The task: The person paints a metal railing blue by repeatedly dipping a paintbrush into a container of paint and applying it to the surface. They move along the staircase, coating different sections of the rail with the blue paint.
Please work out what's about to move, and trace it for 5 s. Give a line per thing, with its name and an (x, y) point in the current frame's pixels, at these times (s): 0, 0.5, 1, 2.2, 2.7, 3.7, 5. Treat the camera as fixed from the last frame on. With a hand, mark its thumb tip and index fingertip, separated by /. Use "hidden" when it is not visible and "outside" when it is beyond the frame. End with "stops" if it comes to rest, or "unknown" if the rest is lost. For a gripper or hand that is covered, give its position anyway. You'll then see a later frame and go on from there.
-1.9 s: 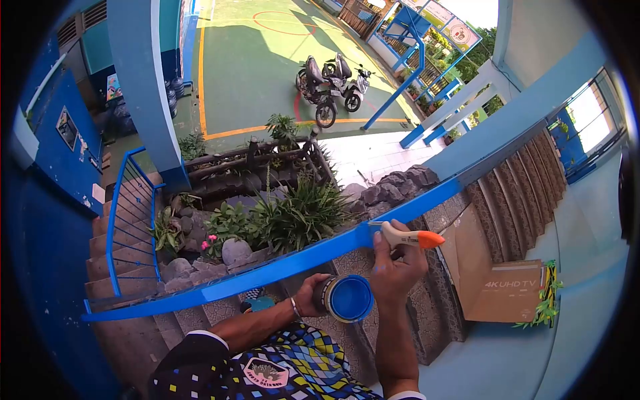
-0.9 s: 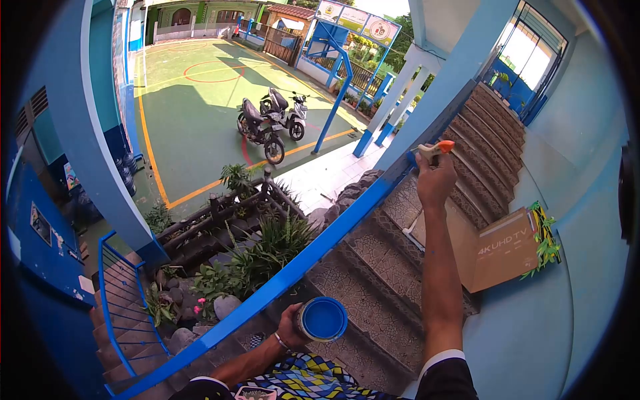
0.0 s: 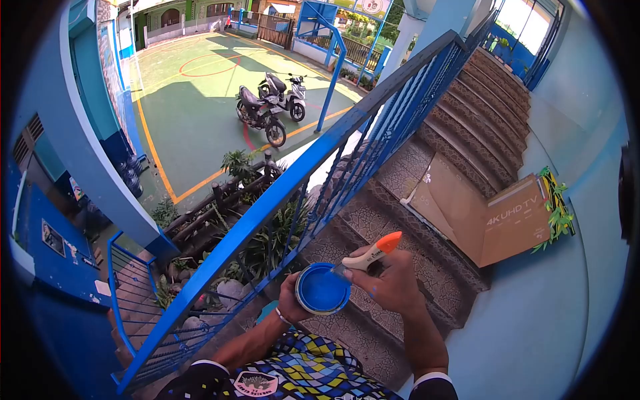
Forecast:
paintbrush with orange-tipped handle: (360, 261) (356, 257) (405, 212) (393, 62) (426, 46) (312, 130) (343, 99)
open can of blue paint: (322, 289) (338, 277) (356, 250) (380, 190) (379, 194) (383, 190) (366, 200)
left hand: (298, 272)/(323, 270) (315, 261)/(340, 261) (332, 231)/(354, 233) (353, 177)/(372, 178) (351, 179)/(371, 180) (347, 182)/(364, 183) (342, 185)/(361, 185)
right hand: (347, 276)/(352, 256) (351, 268)/(353, 253) (395, 217)/(400, 208) (394, 65)/(392, 52) (417, 48)/(420, 45) (305, 142)/(300, 122) (331, 107)/(331, 95)

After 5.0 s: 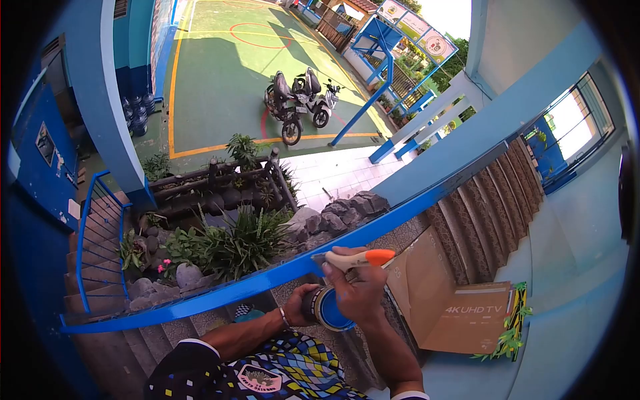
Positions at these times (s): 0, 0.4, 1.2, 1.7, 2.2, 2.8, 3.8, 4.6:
paintbrush with orange-tipped handle: (345, 261) (482, 186) (465, 189) (510, 161) (520, 157) (512, 160) (520, 145) (527, 140)
open can of blue paint: (331, 308) (334, 306) (345, 302) (380, 282) (439, 259) (455, 237) (459, 231) (459, 228)
left hand: (316, 285)/(333, 292) (312, 285)/(328, 292) (328, 280)/(345, 287) (366, 260)/(382, 265) (423, 242)/(438, 242) (441, 219)/(454, 224) (450, 214)/(461, 219) (447, 212)/(459, 215)
right hand: (329, 264)/(335, 250) (470, 181)/(478, 177) (454, 190)/(456, 185) (506, 161)/(509, 157) (514, 157)/(518, 153) (511, 159)/(514, 156) (519, 146)/(521, 145) (524, 139)/(526, 139)

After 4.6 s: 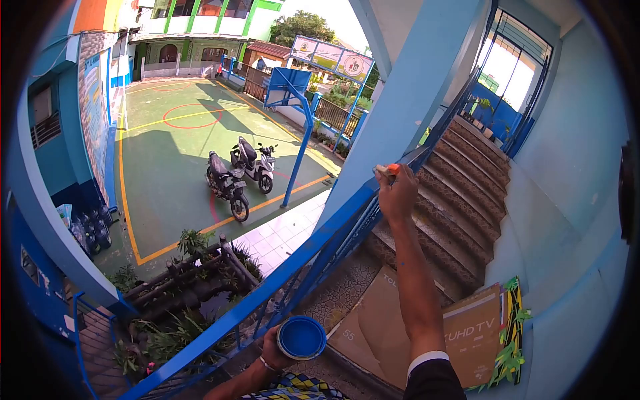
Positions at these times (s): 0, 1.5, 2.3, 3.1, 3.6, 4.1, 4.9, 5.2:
paintbrush with orange-tipped handle: (386, 171) (345, 314) (354, 233) (303, 258) (365, 178) (381, 167) (401, 155) (389, 164)
left hand: (276, 325)/(299, 322) (283, 320)/(303, 322) (278, 320)/(297, 320) (270, 321)/(290, 320) (269, 325)/(286, 327) stops
right hand: (378, 173)/(385, 170) (335, 319)/(340, 310) (345, 233)/(350, 226) (290, 267)/(292, 252) (361, 183)/(364, 174) (376, 170)/(379, 162) (392, 159)/(398, 156) (377, 169)/(380, 163)

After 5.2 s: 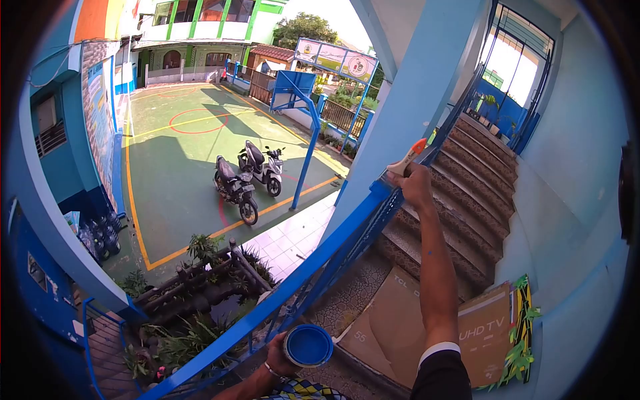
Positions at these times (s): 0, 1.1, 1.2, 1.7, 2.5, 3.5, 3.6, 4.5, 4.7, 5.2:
paintbrush with orange-tipped handle: (399, 168) (404, 174) (411, 167) (417, 155) (416, 156) (402, 170) (393, 180) (269, 324) (314, 313) (310, 336)
open can of blue paint: (308, 346) (315, 338) (316, 337) (319, 334) (323, 329) (321, 332) (322, 335) (294, 350) (302, 344) (302, 341)
right hand: (387, 173)/(391, 167) (393, 179)/(394, 174) (402, 170)/(402, 171) (413, 157)/(417, 153) (410, 158)/(413, 153) (396, 174)/(398, 167) (386, 184)/(388, 176) (266, 328)/(261, 317) (296, 324)/(299, 313) (301, 340)/(303, 332)

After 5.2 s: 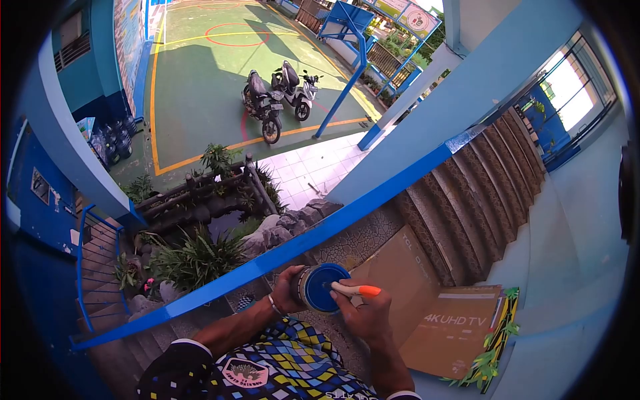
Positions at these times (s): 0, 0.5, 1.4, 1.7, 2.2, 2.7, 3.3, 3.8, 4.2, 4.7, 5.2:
paintbrush with orange-tipped handle: (350, 290) (385, 285) (373, 209) (244, 303) (463, 154) (302, 263) (463, 145) (235, 290) (275, 252) (300, 220) (380, 187)
open can of blue paint: (324, 288) (323, 289) (307, 293) (310, 292) (303, 299) (296, 297) (296, 301) (312, 303) (297, 300) (292, 297) (288, 300)
left hand: (301, 265)/(322, 271) (299, 266)/(323, 268) (282, 268)/(305, 273) (268, 268)/(292, 267) (279, 277)/(299, 282) (275, 275)/(294, 280) (273, 278)/(294, 281) (270, 276)/(289, 280) (276, 276)/(295, 281) (267, 271)/(288, 277) (264, 274)/(282, 280)
right hand: (338, 292)/(343, 284) (372, 284)/(381, 278) (363, 211)/(368, 195) (246, 294)/(243, 279) (449, 151)/(456, 147) (296, 255)/(298, 243) (450, 144)/(456, 139) (244, 285)/(232, 266) (259, 257)/(266, 245) (280, 225)/(290, 217) (356, 190)/(365, 179)

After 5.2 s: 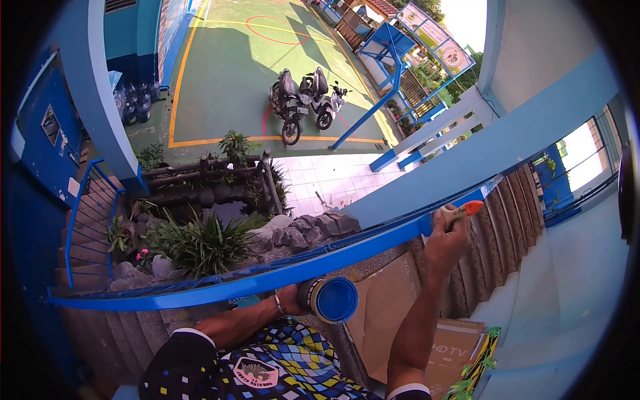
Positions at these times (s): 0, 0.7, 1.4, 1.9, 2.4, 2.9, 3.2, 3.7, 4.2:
paintbrush with orange-tipped handle: (452, 215) (422, 244) (472, 218) (433, 228) (277, 335) (438, 320) (413, 334) (423, 322) (439, 310)
open can of blue paint: (331, 299) (333, 299) (330, 303) (328, 303) (328, 313) (336, 324) (353, 327) (363, 322) (371, 322)
left hand: (311, 272)/(329, 280) (316, 274)/(332, 283) (315, 280)/(336, 287) (309, 281)/(329, 286) (305, 294)/(326, 291) (308, 308)/(337, 303) (332, 316)/(354, 309) (342, 311)/(365, 305) (350, 310)/(370, 305)
right hand: (435, 214)/(442, 207) (406, 243)/(413, 235) (464, 215)/(466, 211) (436, 227)/(440, 214) (286, 328)/(280, 317) (429, 325)/(432, 313) (403, 340)/(408, 331) (412, 329)/(416, 319) (431, 314)/(433, 305)

